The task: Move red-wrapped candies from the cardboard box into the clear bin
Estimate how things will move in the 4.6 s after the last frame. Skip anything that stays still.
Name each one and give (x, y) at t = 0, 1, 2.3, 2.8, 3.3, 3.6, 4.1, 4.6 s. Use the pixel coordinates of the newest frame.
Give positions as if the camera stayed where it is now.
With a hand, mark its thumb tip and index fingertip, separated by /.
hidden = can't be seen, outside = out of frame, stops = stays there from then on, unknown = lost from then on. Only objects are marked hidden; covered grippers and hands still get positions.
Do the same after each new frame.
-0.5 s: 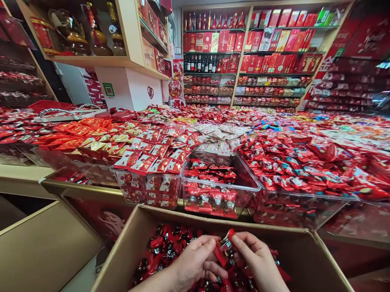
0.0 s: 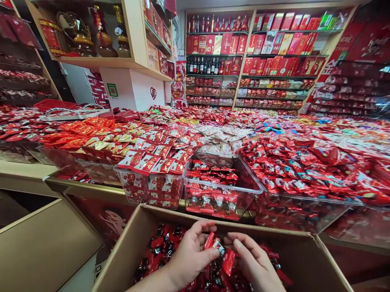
red-wrapped candies: (220, 251) (245, 217) hidden hidden hidden hidden hidden hidden
red-wrapped candies: hidden hidden hidden hidden (215, 233) (217, 228) (226, 247) (215, 243)
left hand: (222, 252)/(216, 226) (218, 243)/(216, 247) unknown
right hand: (232, 244)/(225, 242) (254, 208)/(249, 200) (220, 186)/(218, 184) (215, 272)/(215, 274) (216, 270)/(214, 257) (221, 232)/(221, 240) (231, 244)/(225, 240) (227, 254)/(221, 243)

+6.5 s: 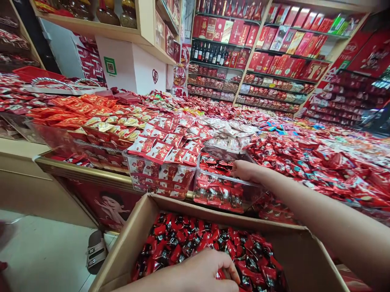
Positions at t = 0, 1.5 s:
left hand: (236, 291)/(240, 287) (228, 282)/(236, 250)
right hand: (227, 174)/(233, 176) (226, 162)/(226, 162)

